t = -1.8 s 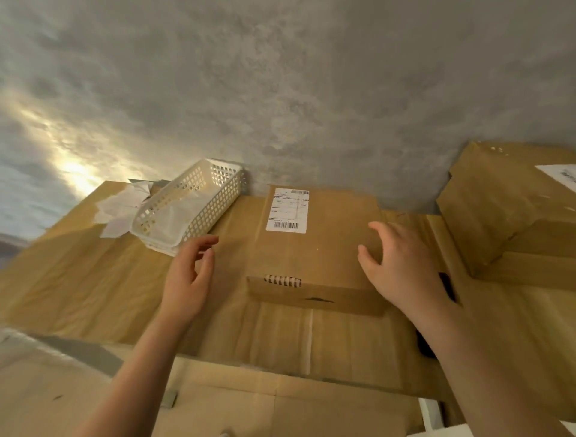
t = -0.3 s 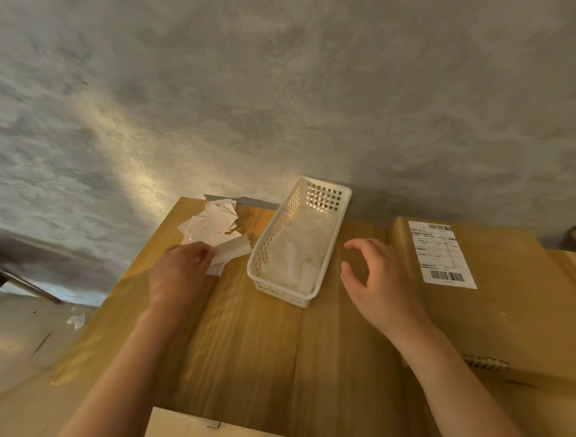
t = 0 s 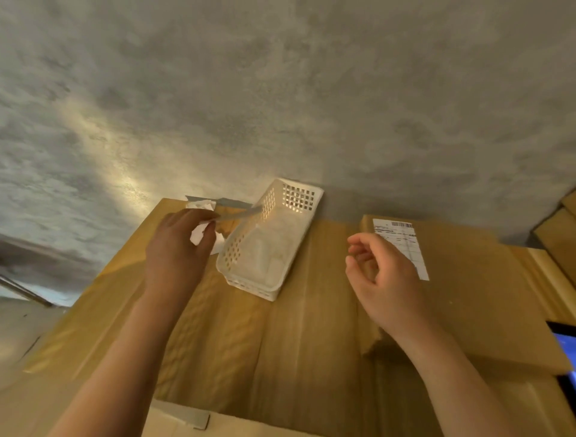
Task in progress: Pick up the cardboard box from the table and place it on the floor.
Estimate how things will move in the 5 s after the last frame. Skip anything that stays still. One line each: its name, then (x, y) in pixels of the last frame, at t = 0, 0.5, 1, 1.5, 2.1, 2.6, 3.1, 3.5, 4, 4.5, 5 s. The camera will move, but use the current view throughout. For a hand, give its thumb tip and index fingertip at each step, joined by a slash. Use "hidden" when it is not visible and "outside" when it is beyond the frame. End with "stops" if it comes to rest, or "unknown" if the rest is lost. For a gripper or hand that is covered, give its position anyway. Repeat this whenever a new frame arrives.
white sticker label: (236, 214) (400, 304) (425, 285) (414, 275) (408, 283) (409, 286) (415, 276) (419, 274) (415, 291) (412, 263) (411, 254)
translucent label backing paper: hidden hidden hidden hidden hidden hidden hidden hidden hidden (371, 263) (267, 234)
left hand: (209, 226)/(214, 216) (359, 300)/(374, 286) (376, 291)/(384, 296) (361, 272)/(371, 278) (361, 267)/(368, 278) (360, 271)/(367, 281) (382, 282)/(381, 287) (403, 266)/(409, 270) (412, 274)/(409, 272) (345, 253)/(355, 262) (260, 231)/(260, 238)
right hand: (345, 258)/(344, 240) (416, 304)/(413, 284) (441, 290)/(447, 270) (430, 276)/(434, 258) (426, 279)/(420, 259) (426, 281)/(424, 264) (421, 269)/(431, 246) (411, 274)/(411, 276) (417, 277)/(411, 283) (431, 257)/(422, 266) (434, 247)/(423, 255)

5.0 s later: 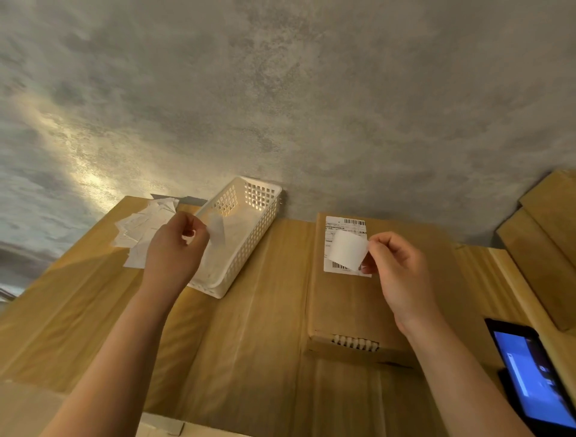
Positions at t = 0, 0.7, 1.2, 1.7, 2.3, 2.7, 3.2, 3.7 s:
white sticker label: (347, 250) (353, 260) (362, 282) (368, 302) (361, 317) (360, 317) (364, 318) (88, 410)
left hand: (202, 226)/(203, 233) (323, 264)/(320, 259) (349, 281)/(349, 281) (336, 287)/(335, 298) (335, 306)/(326, 312) (331, 306)/(323, 312) (344, 314)/(349, 292) (346, 342)/(342, 287)
right hand: (372, 242)/(361, 251) (370, 248)/(361, 256) (376, 274)/(371, 277) (397, 306)/(399, 323) (388, 321)/(402, 339) (387, 324)/(403, 341) (386, 328)/(385, 297) (383, 351)/(401, 303)

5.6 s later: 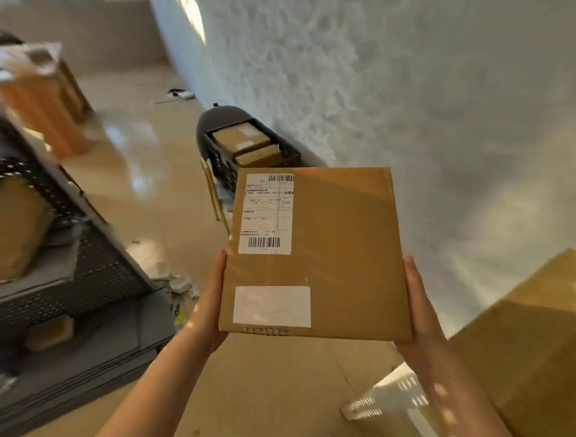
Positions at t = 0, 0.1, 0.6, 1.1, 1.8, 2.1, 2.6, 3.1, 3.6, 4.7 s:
cardboard box with black printed marks: (317, 254) (286, 232) (265, 156) (266, 135) (270, 118) (268, 133) (268, 154) (268, 150) (270, 139) hidden
left hand: (223, 253)/(258, 253) (209, 241)/(239, 241) (217, 172)/(236, 177) (237, 146)/(238, 152) (244, 136)/(254, 143) (241, 145)/(243, 152) (257, 163)/(249, 173) (259, 163)/(248, 168) (286, 148)/(287, 144) outside
right hand: (404, 260)/(370, 258) (362, 235)/(332, 239) (307, 156)/(294, 172) (299, 137)/(295, 139) (285, 105)/(285, 124) (280, 127)/(283, 140) (279, 153)/(285, 155) (283, 152)/(287, 146) (319, 150)/(331, 147) outside

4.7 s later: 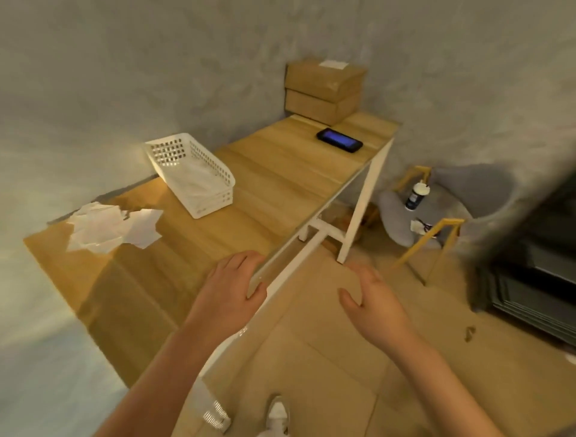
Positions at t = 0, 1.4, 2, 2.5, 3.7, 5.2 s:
cardboard box with white scuffs: (326, 78) (326, 78) (336, 74) (316, 88) (292, 142) (307, 119)
black handheld scanner phone: (339, 140) (339, 140) (339, 140) (339, 140) (339, 140) (337, 109)
left hand: (264, 280)/(267, 255) (329, 83)/(318, 78) (337, 78)/(325, 72) (330, 102)/(308, 106) (297, 152)/(267, 139) (297, 145)/(273, 140)
right hand: (338, 288)/(345, 259) (369, 78)/(371, 73) (365, 64)/(361, 67) (347, 73)/(341, 70) (296, 111)/(291, 116) (334, 119)/(334, 106)

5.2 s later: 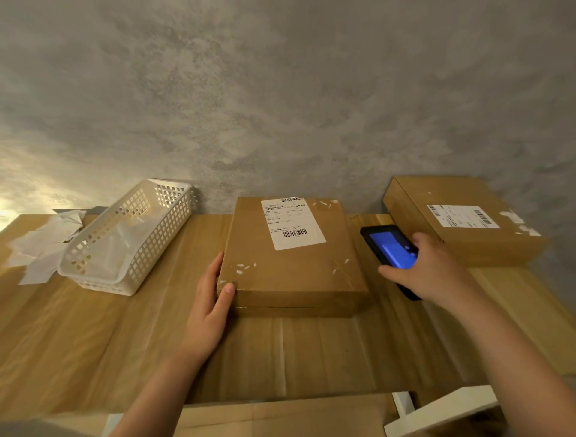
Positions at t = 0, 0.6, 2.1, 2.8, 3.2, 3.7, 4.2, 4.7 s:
black handheld scanner phone: (394, 257) (354, 260) (393, 300) (380, 301) stops
white sticker label: hidden hidden hidden hidden hidden hidden (34, 244) (173, 226)
left hand: (230, 284)/(223, 252) (229, 282)/(223, 250) (231, 282)/(223, 251) (69, 263)/(72, 249) (61, 273)/(52, 257) (70, 266)/(69, 266) (32, 249)/(25, 250) (173, 232)/(171, 216)
right hand: (376, 272)/(407, 246) (334, 275)/(360, 236) (369, 314)/(411, 296) (188, 241)/(191, 217) (173, 260)/(176, 242) (174, 259)/(179, 244) (176, 251)/(176, 240) (184, 220)/(183, 219)

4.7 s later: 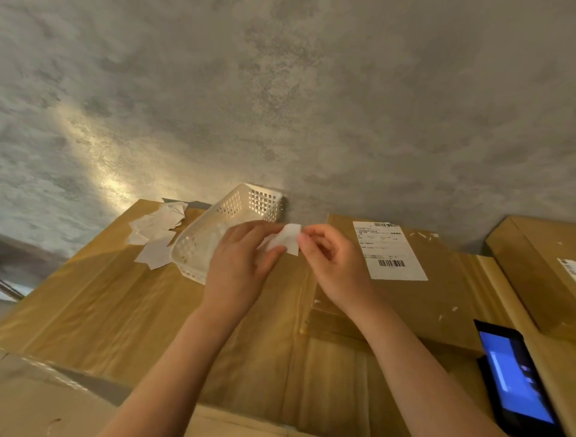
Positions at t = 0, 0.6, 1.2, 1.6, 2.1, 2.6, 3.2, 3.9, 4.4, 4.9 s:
white sticker label: (284, 239) (353, 265) (363, 291) (363, 294) (365, 295) (367, 286) (346, 282) (328, 287) (350, 258) (357, 258)
translucent label backing paper: hidden hidden hidden hidden hidden hidden hidden hidden (257, 239) (244, 198)
left hand: (283, 244)/(280, 227) (306, 267)/(314, 262) (322, 270)/(327, 279) (322, 276)/(326, 287) (324, 281)/(326, 291) (331, 277)/(338, 288) (343, 279)/(343, 281) (321, 279)/(324, 284) (227, 236)/(232, 242) (236, 193)/(235, 200)
right hand: (299, 235)/(297, 234) (372, 262)/(366, 259) (382, 283)/(375, 283) (383, 287)/(378, 290) (383, 287)/(378, 291) (381, 278)/(391, 254) (344, 286)/(346, 293) (331, 281)/(332, 294) (382, 266)/(375, 275) (372, 255)/(364, 259)

